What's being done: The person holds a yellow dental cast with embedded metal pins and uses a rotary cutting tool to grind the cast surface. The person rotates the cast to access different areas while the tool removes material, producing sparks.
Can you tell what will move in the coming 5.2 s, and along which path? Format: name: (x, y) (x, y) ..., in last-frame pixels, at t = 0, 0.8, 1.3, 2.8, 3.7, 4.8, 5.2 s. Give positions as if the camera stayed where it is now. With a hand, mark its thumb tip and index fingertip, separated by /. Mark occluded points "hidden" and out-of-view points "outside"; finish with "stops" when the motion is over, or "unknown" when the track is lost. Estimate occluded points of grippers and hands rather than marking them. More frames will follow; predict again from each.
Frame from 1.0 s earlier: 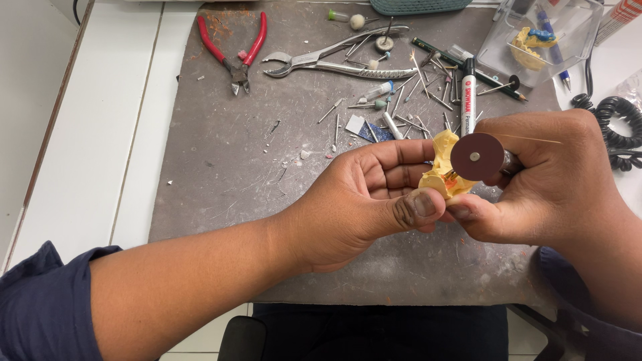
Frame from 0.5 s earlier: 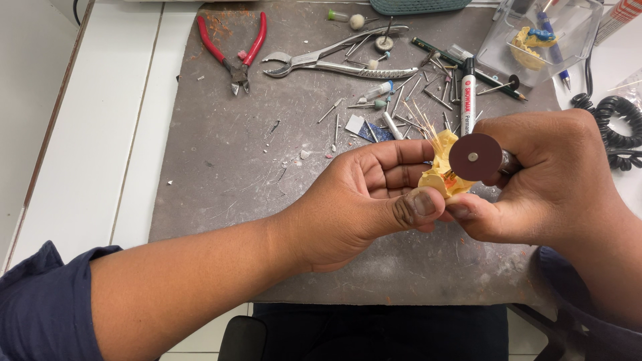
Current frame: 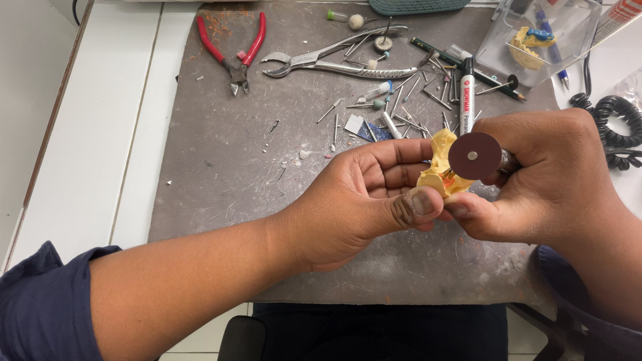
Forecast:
yellow dental cast with metal pins: (443, 167) (444, 167) (445, 167) (448, 165) (444, 198) (458, 186) (455, 185)
rotary tool with brown cutting disc: (483, 157) (483, 157) (485, 156) (500, 163) (512, 197) (507, 154) (501, 157)
left hand: (428, 196)/(447, 154) (430, 194)/(447, 154) (430, 194)/(448, 153) (437, 184)/(449, 154) (404, 167)/(448, 214) (417, 165)/(453, 179) (415, 158)/(450, 186)
right hand: (439, 206)/(478, 176) (438, 203)/(477, 174) (439, 206)/(477, 174) (449, 211)/(490, 180) (449, 242)/(505, 187) (461, 237)/(501, 168) (459, 239)/(504, 172)

